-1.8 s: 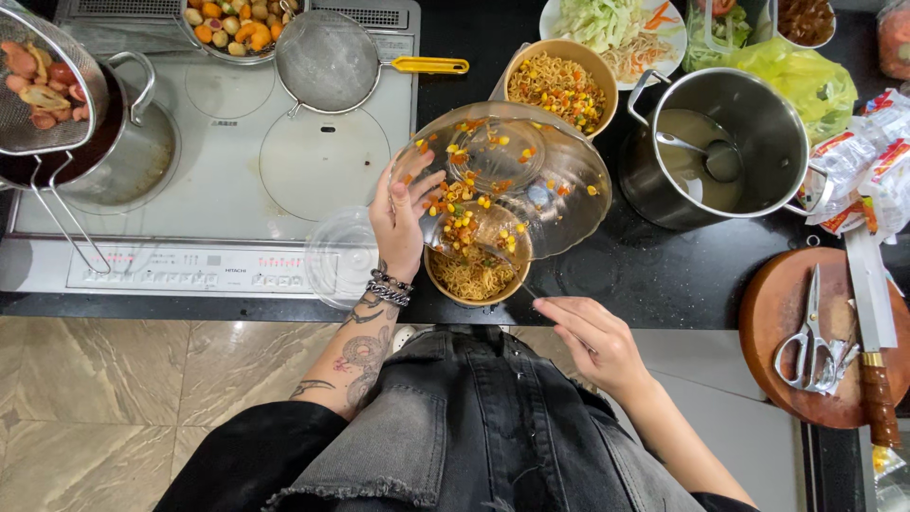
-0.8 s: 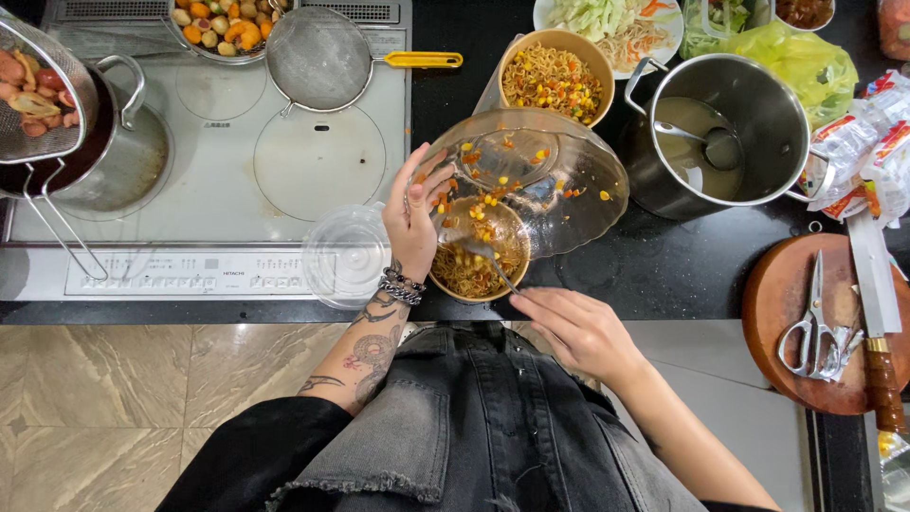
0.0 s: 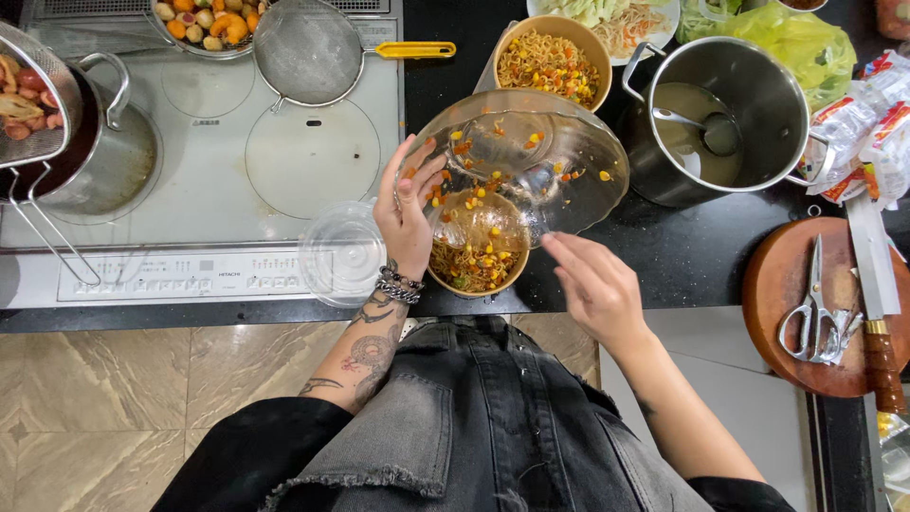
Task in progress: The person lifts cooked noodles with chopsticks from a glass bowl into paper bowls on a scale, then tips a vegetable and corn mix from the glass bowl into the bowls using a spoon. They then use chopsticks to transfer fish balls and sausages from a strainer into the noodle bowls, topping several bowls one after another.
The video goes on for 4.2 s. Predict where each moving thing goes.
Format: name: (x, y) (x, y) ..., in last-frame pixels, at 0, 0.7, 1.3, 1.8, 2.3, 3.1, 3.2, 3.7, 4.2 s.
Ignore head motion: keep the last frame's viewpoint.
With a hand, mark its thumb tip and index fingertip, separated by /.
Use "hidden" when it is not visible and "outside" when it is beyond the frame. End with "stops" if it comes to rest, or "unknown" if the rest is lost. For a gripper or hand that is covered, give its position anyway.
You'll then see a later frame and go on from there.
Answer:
large clear glass bowl: (515, 171) (515, 145) (504, 137) (506, 136) (528, 158) (536, 159) (539, 163) (542, 156) (537, 149)
metal spoon: (537, 230) (526, 274) (523, 268) (510, 210) (527, 228) (521, 262) (514, 277) (506, 267) (547, 231)
left hand: (400, 176)/(408, 136) (397, 158)/(404, 113) (389, 155)/(392, 117) (395, 158)/(405, 126) (413, 164)/(426, 131) (424, 152)/(436, 113) (428, 151)/(440, 111) (440, 133)/(452, 94) (432, 125)/(443, 85)
right hand: (560, 288)/(548, 258) (554, 316)/(538, 292) (549, 309)/(533, 286) (530, 255)/(519, 228) (549, 278)/(538, 253) (544, 317)/(533, 292) (540, 321)/(527, 297) (530, 313)/(519, 287) (547, 281)/(538, 259)

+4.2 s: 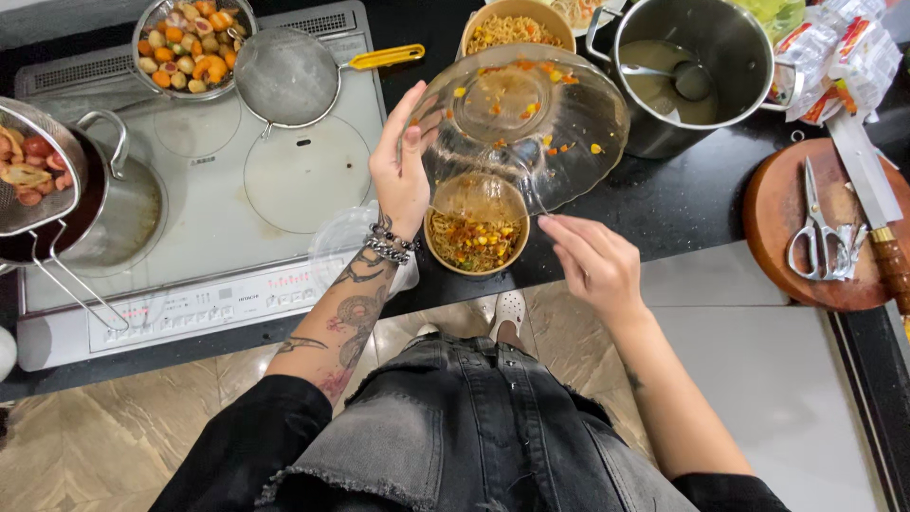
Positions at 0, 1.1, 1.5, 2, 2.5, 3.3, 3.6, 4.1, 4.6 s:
large clear glass bowl: (518, 131) (511, 113) (515, 114) (502, 105) (513, 138) (514, 152) (518, 148) stops
metal spoon: (540, 208) (516, 247) (528, 231) (568, 188) (490, 182) (561, 150) (507, 211) (489, 221) (513, 206)
left hand: (413, 125)/(417, 86) (419, 82)/(422, 45) (425, 82)/(428, 44) (403, 70)/(410, 44) (411, 117)/(427, 111) (413, 144)/(426, 133) (413, 143)/(426, 132) stops
right hand: (549, 256)/(537, 235) (552, 269)/(533, 249) (544, 277)/(530, 256) (581, 224)/(569, 204) (518, 199)/(504, 183) (558, 183)/(549, 168) (530, 216)/(515, 205) (513, 228)/(493, 211) (513, 223)/(494, 208)

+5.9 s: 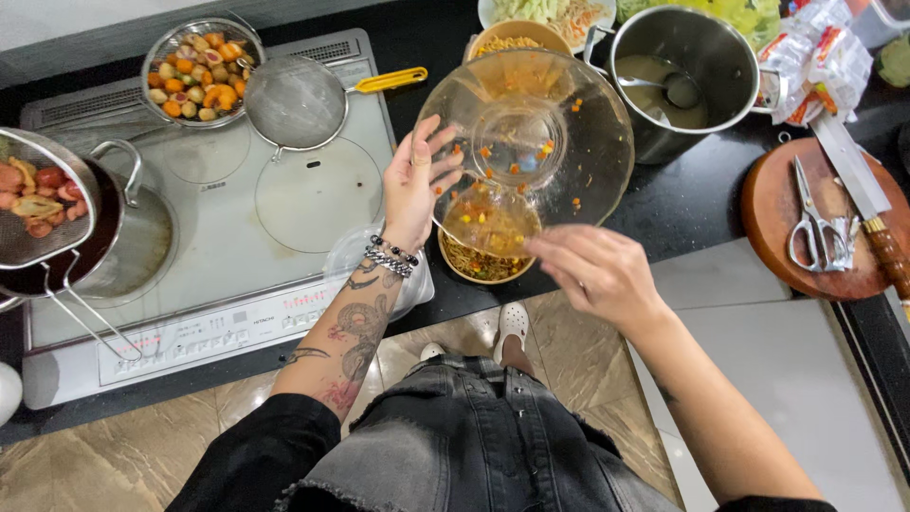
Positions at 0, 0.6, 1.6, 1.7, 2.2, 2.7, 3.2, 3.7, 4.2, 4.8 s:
large clear glass bowl: (523, 149) (540, 152) (548, 166) (550, 163) (555, 163) (558, 162) (549, 153) (550, 150) (566, 153) (541, 127)
metal spoon: (520, 235) (546, 205) (545, 269) (544, 281) (528, 257) (539, 252) (577, 227) (538, 273) (542, 261) (552, 290)
left hand: (421, 140)/(435, 120) (435, 139)/(447, 114) (445, 156)/(454, 129) (447, 155)/(455, 128) (453, 154)/(461, 127) (455, 153)/(457, 125) (445, 149)/(449, 117) (445, 150)/(448, 119) (460, 150)/(463, 120) (434, 135)/(435, 108)
right hand: (536, 255)/(523, 236) (558, 256)/(546, 232) (577, 307)/(561, 282) (573, 313)/(557, 289) (558, 296)/(543, 270) (571, 300)/(557, 274) (594, 278)/(579, 255) (568, 295)/(554, 272) (569, 301)/(557, 275) (587, 325)/(572, 302)

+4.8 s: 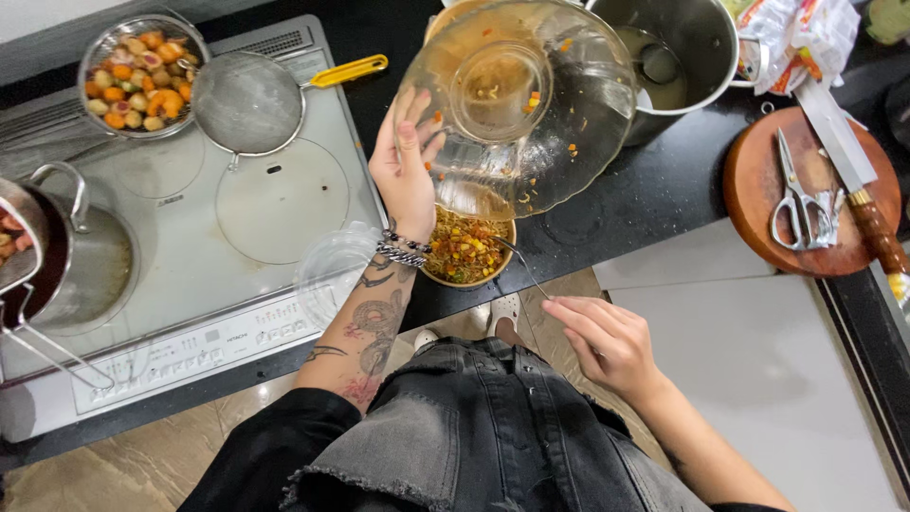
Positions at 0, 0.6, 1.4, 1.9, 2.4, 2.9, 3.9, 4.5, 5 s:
large clear glass bowl: (515, 110) (455, 132) (464, 130) (444, 124) (618, 225) (619, 250) (608, 205) stops
metal spoon: (533, 279) (504, 184) (507, 242) (545, 255) (691, 254) (646, 243) (668, 142) (535, 84) (533, 102)
left hand: (404, 123)/(404, 92) (361, 103)/(358, 67) (372, 95)/(370, 58) (346, 84)/(341, 51) (485, 182)/(499, 174) (504, 221)/(504, 220) (491, 248)/(494, 248) (404, 167)/(410, 159) (435, 125)/(437, 115)
right hand: (569, 313)/(553, 290) (532, 224)/(514, 204) (543, 271)/(518, 254) (580, 264)/(562, 250) (759, 275)/(720, 276) (686, 236)/(669, 243) (701, 124)/(675, 123) (558, 82)/(542, 78) (565, 88)/(541, 99)

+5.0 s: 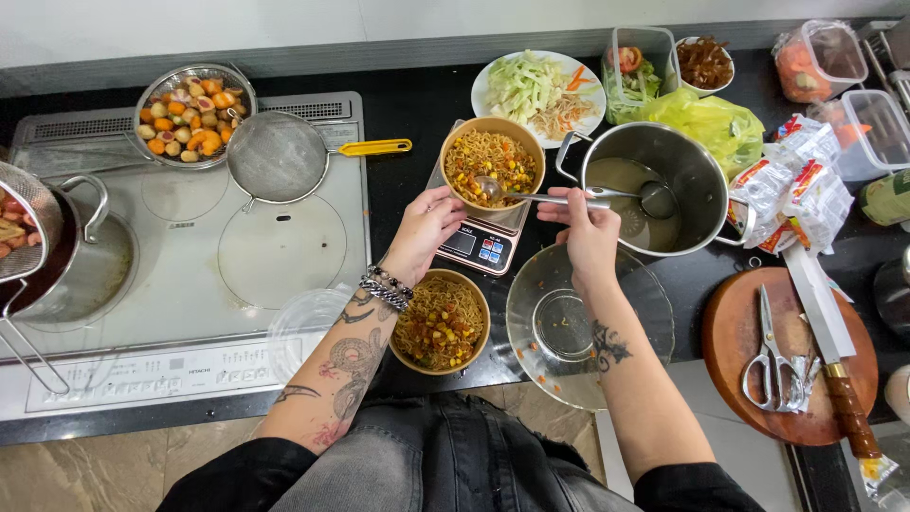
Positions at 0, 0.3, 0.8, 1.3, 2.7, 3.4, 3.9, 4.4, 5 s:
metal spoon: (543, 198) (546, 187) (574, 153) (592, 144) (471, 318) (491, 330) (497, 327) (455, 350) (508, 330)
left hand: (449, 198)/(454, 188) (448, 202)/(452, 191) (396, 289)/(394, 284) (398, 322)/(387, 322) (394, 287)/(392, 282) (400, 293)/(394, 288) (404, 300)/(400, 296) (401, 308)/(400, 310) (399, 298)/(397, 296)
right hand: (575, 192)/(552, 196) (591, 183)/(567, 184) (621, 155)/(595, 155) (655, 142)/(625, 141) (506, 333)/(491, 319) (517, 325)/(502, 325) (514, 323)/(501, 322) (477, 363)/(469, 352) (558, 327)/(540, 323)

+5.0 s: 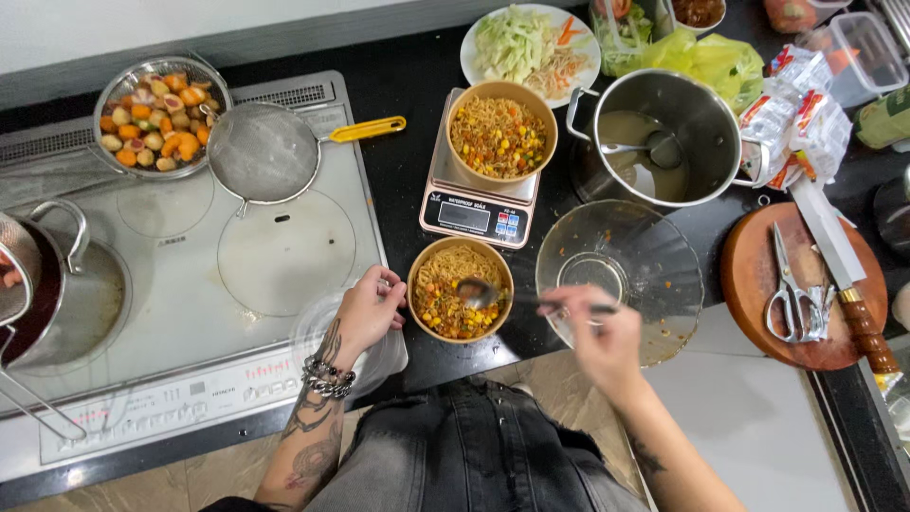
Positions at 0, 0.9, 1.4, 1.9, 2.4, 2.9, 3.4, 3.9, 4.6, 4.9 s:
metal spoon: (532, 300) (611, 352) (605, 320) (607, 332) (609, 352) stops
brown paper bowl of noodles: (500, 134) (496, 137) (385, 147) (254, 314) (291, 276) (304, 285) hidden hidden hidden hidden
left hand: (402, 285)/(399, 283) (449, 122)/(438, 126) (333, 167)/(329, 174) (228, 332)/(230, 341) (257, 281)/(252, 295) (202, 339)/(215, 344) (420, 180)/(424, 156) (438, 171)/(438, 157) (479, 196)/(486, 185) (431, 226)/(438, 217)
right hand: (577, 290)/(558, 289) (620, 387)/(623, 366) (635, 360)/(627, 334) (568, 270)/(558, 250) (378, 322)/(384, 313) (430, 309)/(432, 300) (593, 119)/(593, 111) outside (785, 349)/(778, 341) (827, 423)/(836, 425)

